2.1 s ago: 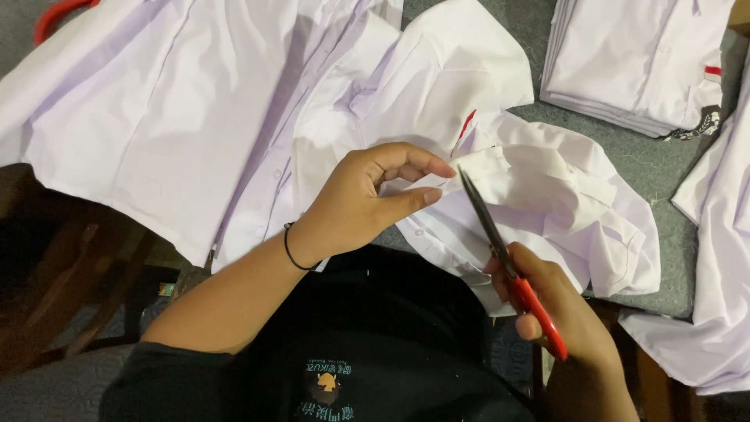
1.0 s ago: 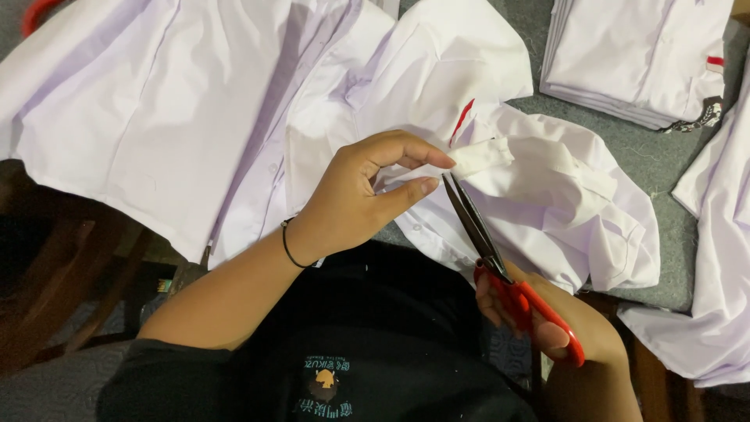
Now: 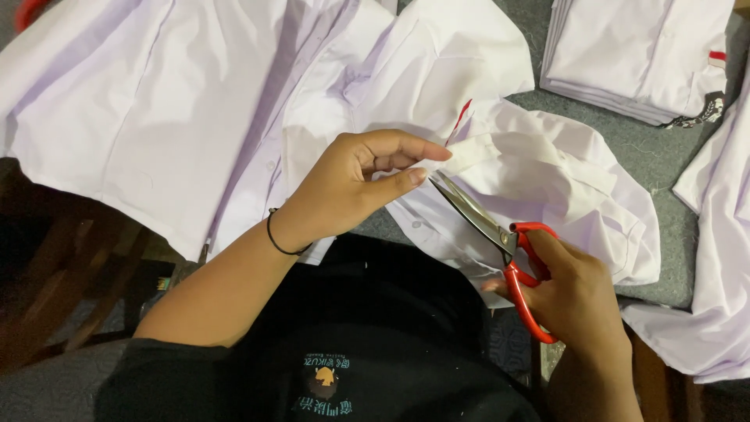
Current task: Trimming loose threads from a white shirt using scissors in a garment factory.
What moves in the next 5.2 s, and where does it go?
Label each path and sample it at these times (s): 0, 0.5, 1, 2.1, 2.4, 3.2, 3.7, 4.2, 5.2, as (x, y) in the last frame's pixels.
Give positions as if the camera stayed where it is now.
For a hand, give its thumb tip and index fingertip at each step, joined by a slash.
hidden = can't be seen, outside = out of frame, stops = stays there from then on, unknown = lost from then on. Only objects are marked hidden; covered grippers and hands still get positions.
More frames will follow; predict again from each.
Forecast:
red-handled scissors: (506, 243) (512, 241) (515, 238) (484, 251) (479, 252) (511, 242) stops
left hand: (426, 174)/(445, 157) (422, 183)/(442, 172) (422, 182)/(439, 175) (427, 176)/(446, 168) (428, 176)/(446, 164) (434, 190)/(445, 167) (420, 165)/(423, 154) (427, 179)/(443, 160) (427, 174)/(434, 142)
right hand: (486, 282)/(535, 265) (497, 266)/(542, 255) (496, 252)/(546, 248) (514, 286)/(461, 274) (566, 298)/(462, 298) (570, 303)/(477, 269) (535, 297)/(487, 279) (502, 307)/(491, 258) (470, 285)/(534, 268)

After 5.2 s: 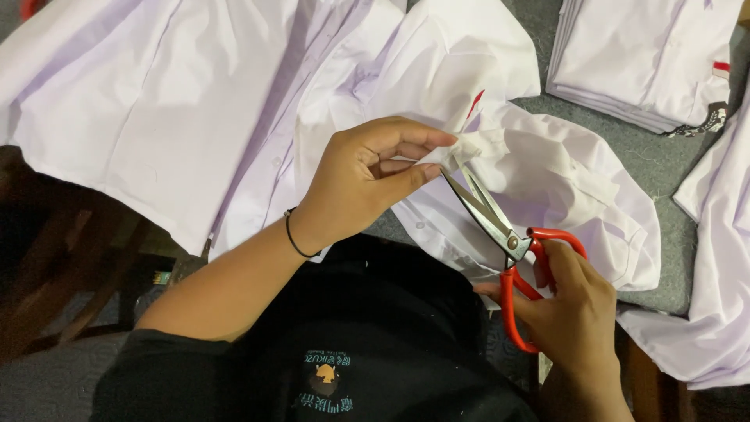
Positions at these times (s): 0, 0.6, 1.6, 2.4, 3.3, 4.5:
red-handled scissors: (513, 244) (513, 240) (528, 230) (533, 232) (534, 233) (520, 234)
left hand: (439, 174)/(448, 142) (438, 175)/(448, 143) (438, 176)/(443, 142) (440, 178)/(443, 140) (437, 178)/(445, 137) (438, 176)/(437, 126)
right hand: (475, 286)/(539, 271) (479, 275)/(536, 240) (495, 248)/(552, 256) (506, 246)/(565, 261) (514, 251)/(567, 247) (489, 269)/(545, 239)

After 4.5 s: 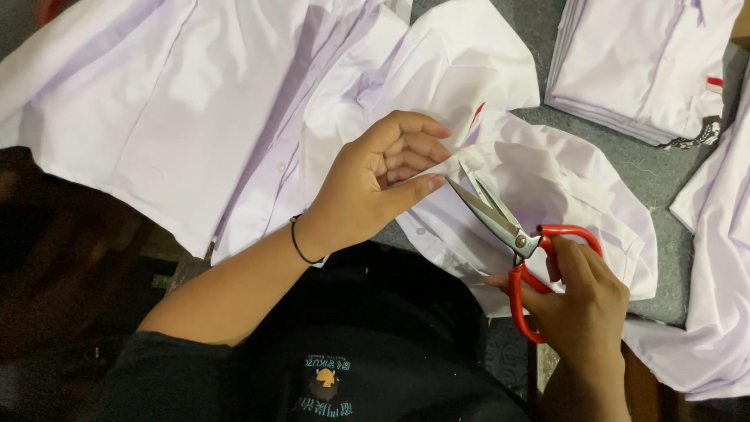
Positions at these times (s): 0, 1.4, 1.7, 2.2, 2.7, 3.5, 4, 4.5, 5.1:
red-handled scissors: (521, 243) (526, 241) (527, 240) (524, 243) (529, 236) (510, 235) (508, 235) (509, 236) (573, 234)
left hand: (443, 184)/(444, 137) (443, 183)/(442, 135) (441, 179)/(445, 139) (437, 175)/(453, 165) (436, 174)/(454, 176) (444, 186)/(446, 181) (447, 185)/(453, 181) (449, 185)/(452, 180) (459, 213)/(470, 195)
right hand: (490, 276)/(545, 248) (503, 256)/(556, 261) (501, 261)/(554, 259) (504, 253)/(560, 263) (499, 273)/(558, 242) (475, 288)/(534, 242) (473, 270)/(530, 253) (490, 261)/(532, 250) (541, 299)/(524, 249)

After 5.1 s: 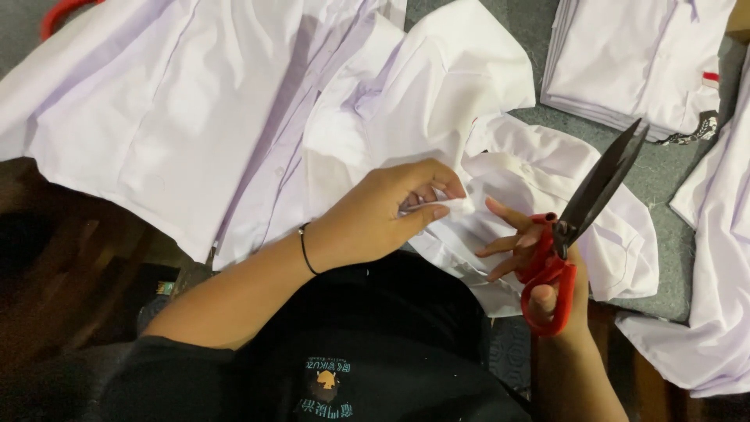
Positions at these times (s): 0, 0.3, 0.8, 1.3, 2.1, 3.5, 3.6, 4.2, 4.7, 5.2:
red-handled scissors: (565, 231) (538, 230) (574, 212) (577, 191) (577, 186) (485, 262) (486, 260) (485, 268) (485, 266) (478, 259)
white shirt with red patch: (497, 178) (488, 186) (490, 188) (494, 182) (499, 180) (489, 177) (487, 177) (486, 178) (487, 179) (478, 180)
left hand: (451, 212)/(462, 194) (454, 234)/(477, 222) (404, 202)/(404, 207) (398, 205)/(399, 207) (414, 210)/(417, 223) (418, 165)/(423, 169) (420, 170)/(424, 172) (421, 172)/(424, 175) (419, 177)/(419, 180) (416, 187)/(421, 191)
right hand: (534, 295)/(518, 247) (474, 250)/(505, 243) (501, 227)/(529, 230) (507, 208)/(536, 211) (512, 204)/(536, 208) (534, 319)/(488, 311) (531, 318)/(472, 297) (525, 326)/(473, 305) (526, 320)/(476, 299) (526, 311)/(467, 287)

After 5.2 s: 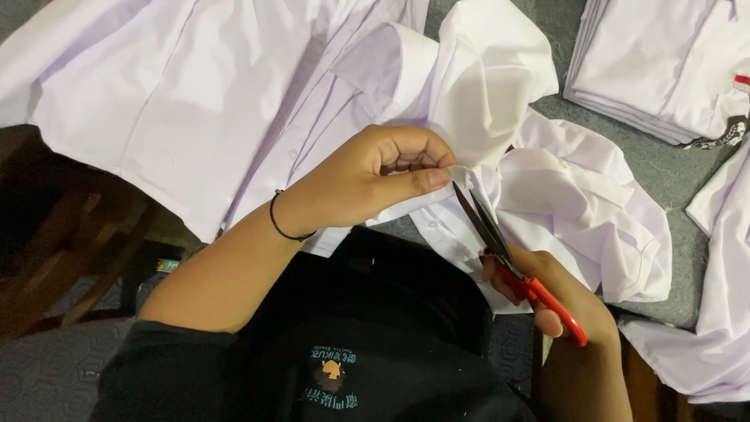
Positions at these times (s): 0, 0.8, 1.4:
right hand: (560, 316)/(486, 284) (573, 328)/(495, 300) (545, 295)/(480, 291)

